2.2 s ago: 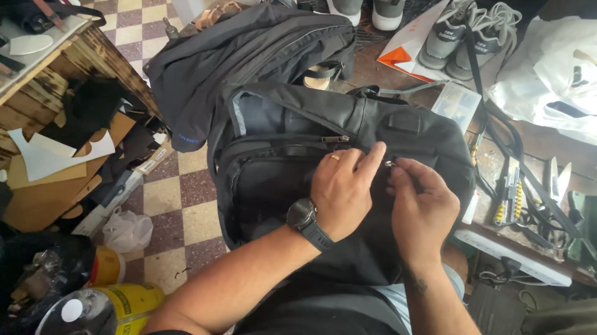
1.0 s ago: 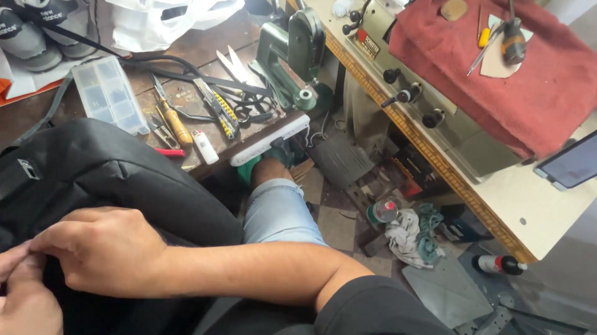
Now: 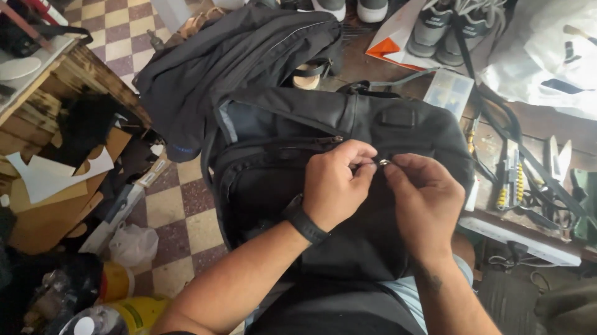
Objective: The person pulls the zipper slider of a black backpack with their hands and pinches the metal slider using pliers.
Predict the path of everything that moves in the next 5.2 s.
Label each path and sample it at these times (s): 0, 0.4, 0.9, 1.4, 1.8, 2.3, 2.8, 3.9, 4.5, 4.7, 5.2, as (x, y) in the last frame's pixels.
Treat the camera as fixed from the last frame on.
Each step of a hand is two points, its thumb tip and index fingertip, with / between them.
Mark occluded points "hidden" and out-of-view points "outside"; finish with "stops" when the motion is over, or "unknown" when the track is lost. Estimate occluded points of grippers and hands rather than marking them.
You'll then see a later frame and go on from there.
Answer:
black backpack: (336, 184) (322, 180) stops
metal zipper slider: (383, 162) (364, 155) (362, 154) (363, 154) (360, 156) (364, 153) stops
left hand: (369, 164)/(375, 153) (351, 154)/(361, 145) (350, 151)/(364, 147) (349, 153)/(361, 143) (348, 153)/(356, 139) (348, 155)/(355, 143) (353, 158)/(354, 156) (351, 160)/(350, 153) (350, 156)/(353, 157) (349, 153)/(353, 153) (352, 152)/(354, 140)
right hand: (391, 167)/(397, 157) (372, 160)/(380, 149) (369, 160)/(381, 146) (369, 159)/(384, 148) (366, 163)/(379, 148) (373, 160)/(388, 145) (369, 157)/(386, 147) (376, 161)/(393, 145) (369, 159)/(388, 145) (370, 157)/(388, 139) (378, 160)/(400, 137)

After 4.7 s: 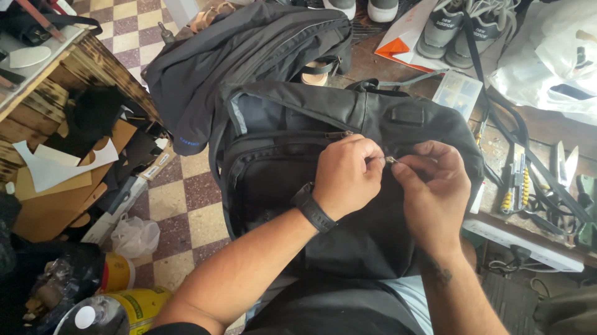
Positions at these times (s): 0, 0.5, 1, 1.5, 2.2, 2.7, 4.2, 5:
left hand: (376, 159)/(381, 159) (381, 158)/(383, 146) (382, 157)/(388, 155) (374, 150)/(382, 145) (375, 158)/(376, 162) stops
right hand: (398, 165)/(419, 148) (406, 169)/(431, 147) (400, 172)/(420, 155) (384, 167)/(409, 149) (388, 171)/(407, 159) (389, 171)/(401, 149) (385, 167)/(398, 145) (382, 166)/(396, 142)

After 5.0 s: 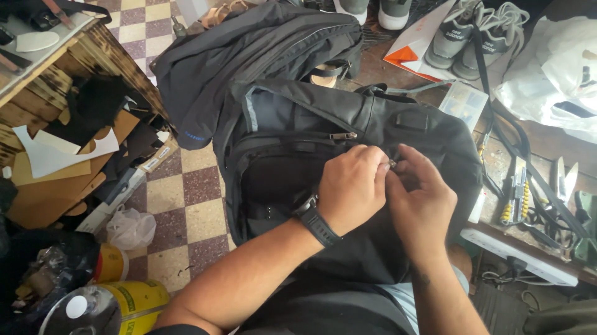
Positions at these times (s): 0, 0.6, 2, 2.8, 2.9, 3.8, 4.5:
black backpack: (350, 184) (347, 182) (339, 177) (341, 169) (342, 167) (351, 175) (353, 175)
left hand: (384, 167)/(381, 166) (368, 158)/(378, 152) (382, 155)/(378, 157) (373, 150)/(376, 150) (365, 146)/(372, 144) (379, 159)/(380, 159) (380, 154)/(379, 156)
right hand: (388, 171)/(404, 148) (393, 164)/(397, 151) (393, 161)/(395, 159) (385, 164)/(397, 160) (390, 167)/(398, 165) (392, 171)/(405, 161) (392, 165)/(394, 156)

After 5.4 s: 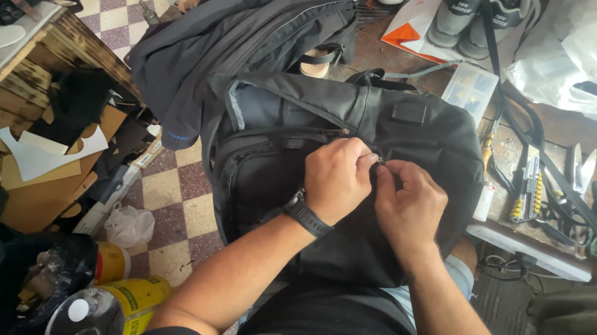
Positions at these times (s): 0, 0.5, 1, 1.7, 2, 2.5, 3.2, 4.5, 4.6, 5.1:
right hand: (384, 167)/(386, 168) (385, 167)/(386, 167) (378, 169)/(389, 164) (385, 164)/(385, 166) (383, 166)/(381, 171) (385, 166)/(382, 169) (390, 171)/(398, 149) (391, 158)/(394, 156) stops

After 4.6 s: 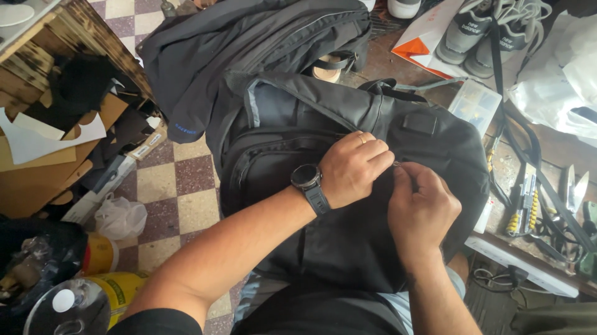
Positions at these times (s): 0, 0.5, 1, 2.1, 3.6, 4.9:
left hand: (383, 157)/(382, 166) (384, 155)/(385, 160) (378, 156)/(387, 165) (369, 168)/(362, 156) (386, 166)/(389, 165) (388, 167)/(390, 166)

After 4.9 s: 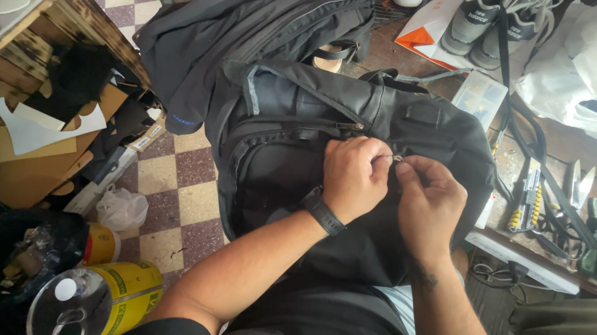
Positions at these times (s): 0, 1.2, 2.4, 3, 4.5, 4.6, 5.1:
black backpack: (353, 177) (351, 177) (350, 176) (350, 176) (353, 168) (354, 168) (367, 177)
right hand: (405, 165)/(404, 160) (393, 168)/(404, 153) (400, 167)/(420, 148) (405, 160)/(400, 155) (478, 183)/(481, 163) (471, 181)/(465, 169) (461, 192)/(462, 165)

